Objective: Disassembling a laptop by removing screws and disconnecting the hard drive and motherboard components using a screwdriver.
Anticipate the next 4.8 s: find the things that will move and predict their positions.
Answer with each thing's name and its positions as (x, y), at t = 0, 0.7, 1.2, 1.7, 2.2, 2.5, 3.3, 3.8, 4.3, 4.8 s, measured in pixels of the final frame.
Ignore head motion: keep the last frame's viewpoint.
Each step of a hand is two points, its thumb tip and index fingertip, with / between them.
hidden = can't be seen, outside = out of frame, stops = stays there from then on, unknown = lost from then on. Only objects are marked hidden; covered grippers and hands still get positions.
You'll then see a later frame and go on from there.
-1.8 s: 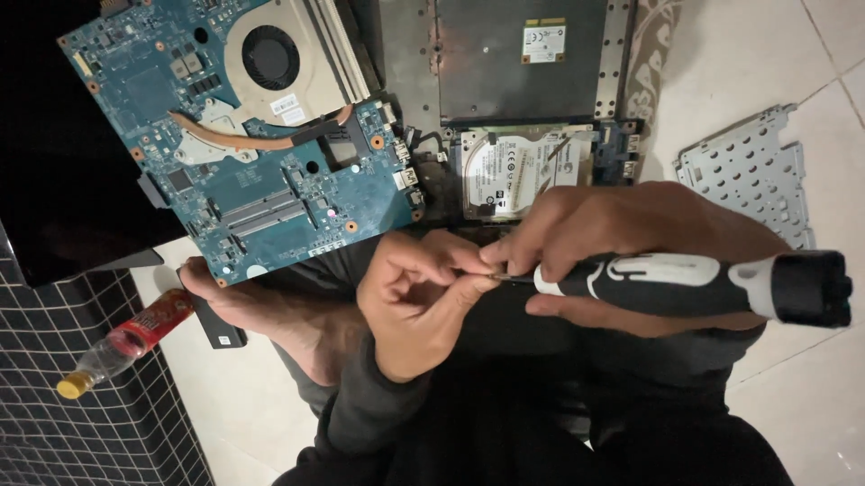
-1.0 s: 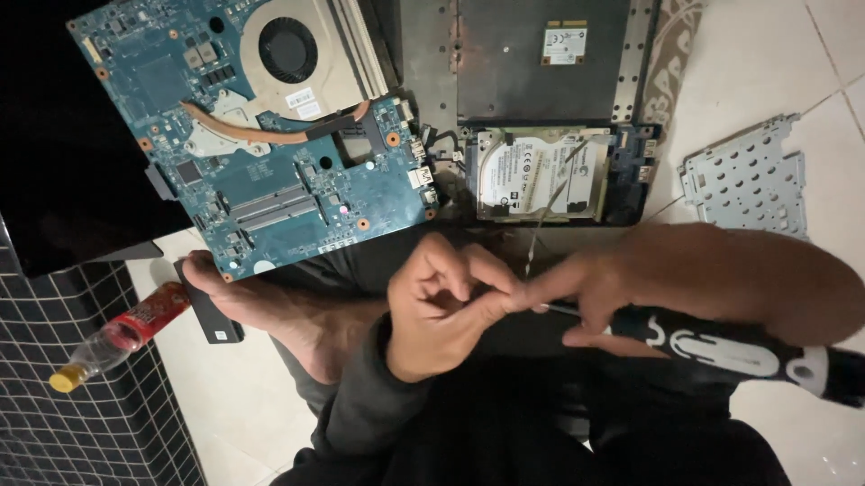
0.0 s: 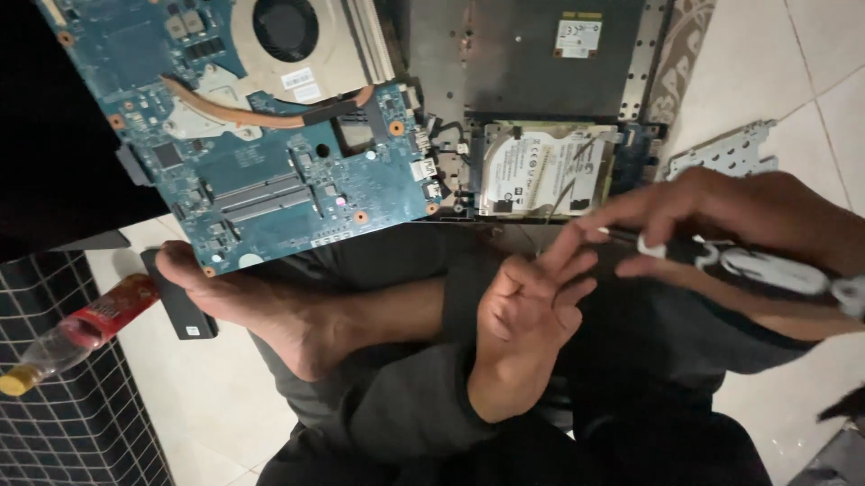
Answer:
black and white screwdriver: (760, 269) (755, 306) (790, 320) (793, 329) (786, 338) (788, 392) (806, 402) (784, 364) (744, 265) (664, 244)
left hand: (573, 319)/(546, 299) (542, 288)/(521, 278) (559, 310)/(531, 289) (556, 311)/(522, 291) (557, 311)/(518, 291) (575, 321)/(532, 302) (585, 331)/(535, 309) (577, 300)/(533, 287) (555, 301)/(546, 283) (530, 251)/(534, 230)
right hand: (662, 294)/(651, 247) (659, 289)/(634, 299) (692, 354)/(669, 323) (698, 360)/(667, 333) (634, 374)/(625, 323) (665, 369)/(625, 344) (700, 396)/(654, 377) (673, 361)/(629, 334) (657, 276)/(613, 246) (604, 271)/(572, 240)

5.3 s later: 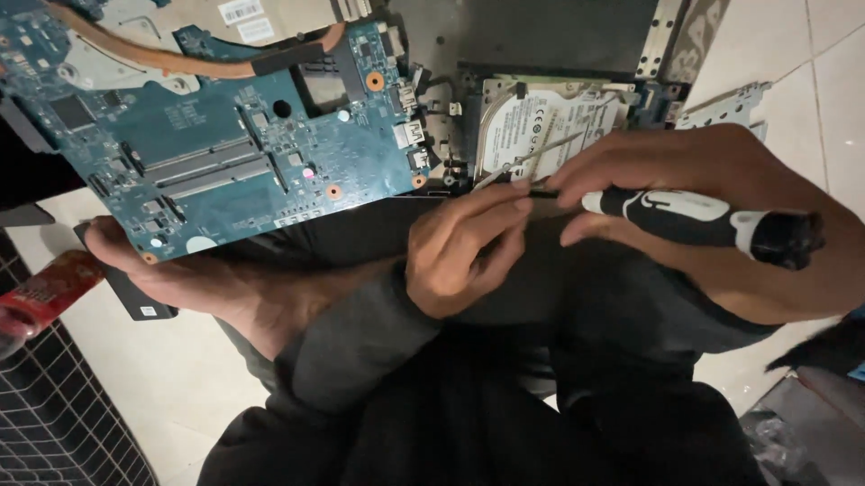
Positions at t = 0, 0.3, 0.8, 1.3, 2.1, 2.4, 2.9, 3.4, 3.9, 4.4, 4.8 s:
black and white screwdriver: (683, 217) (693, 215) (709, 196) (708, 185) (702, 184) (704, 185) (701, 185) (702, 186) (698, 190) (697, 203) (699, 235)
left hand: (521, 216)/(520, 201) (522, 215)/(541, 194) (521, 208)/(534, 187) (516, 216)/(532, 183) (516, 217)/(534, 181) (518, 220)/(533, 182) (515, 225)/(535, 180) (515, 229)/(532, 185) (518, 223)/(531, 180) (626, 299)/(653, 246) (632, 194)/(673, 138)
right hand: (624, 223)/(568, 221) (618, 236)/(571, 212) (601, 241)/(576, 221) (609, 228)/(580, 213) (602, 227)/(580, 211) (631, 207)/(575, 199) (625, 211)/(573, 202) (623, 214)/(580, 213) (619, 214)/(573, 209) (668, 253)/(585, 224) (650, 234)/(603, 180)

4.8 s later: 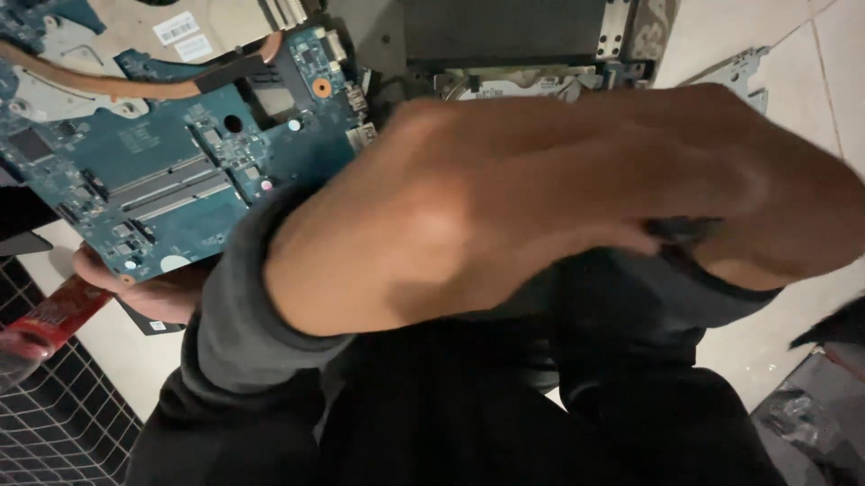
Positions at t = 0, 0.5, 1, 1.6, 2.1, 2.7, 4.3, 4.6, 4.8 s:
black and white screwdriver: (676, 231) (615, 229) (647, 230) (646, 209) (638, 197) (635, 198) hidden (630, 211) (618, 227)
left hand: (597, 193)/(630, 136) (602, 248)/(647, 205) (604, 241)/(643, 196) (568, 257)/(589, 211) (560, 256)/(581, 204) (565, 264)/(584, 203) unknown
right hand: (633, 230)/(584, 176) (627, 228)/(605, 173) (608, 208)/(588, 171) (599, 203)/(592, 142) (575, 212)/(580, 133) (558, 208)/(575, 132) unknown

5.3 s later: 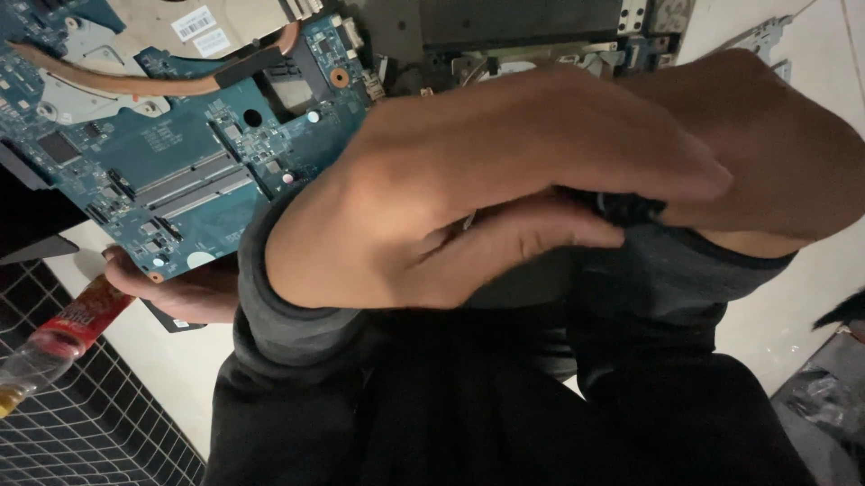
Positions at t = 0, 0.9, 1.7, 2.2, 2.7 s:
black and white screwdriver: (624, 208) (690, 115) (724, 112) (711, 123) (694, 117)
right hand: (640, 179)/(623, 116) (599, 185)/(620, 117) (681, 160)/(641, 149) (653, 157)/(625, 164) (591, 174)/(627, 135)

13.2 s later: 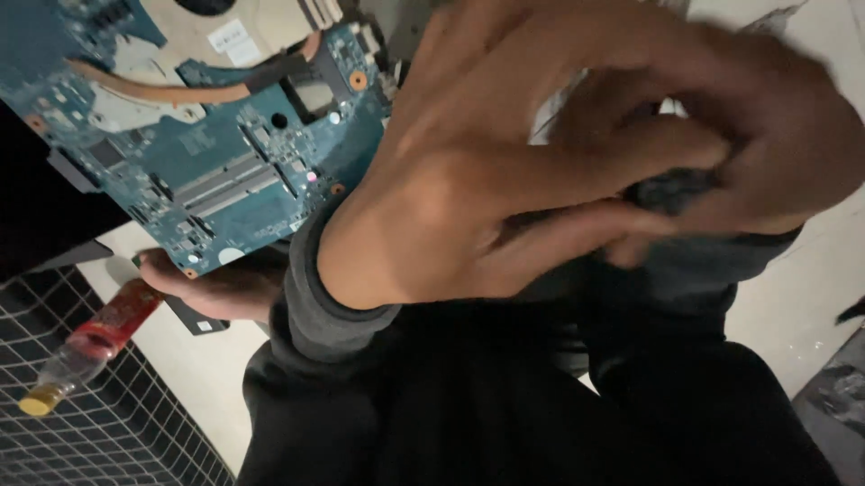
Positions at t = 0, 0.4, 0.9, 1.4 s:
black and white screwdriver: (668, 189) (633, 193) (611, 215) (607, 206)
left hand: (653, 232)/(679, 167) (628, 227)/(671, 171) (623, 261)/(691, 204) (620, 258)/(682, 198)
right hand: (651, 260)/(582, 124) (606, 232)/(573, 139) (639, 215)/(585, 149) (629, 230)/(605, 183)

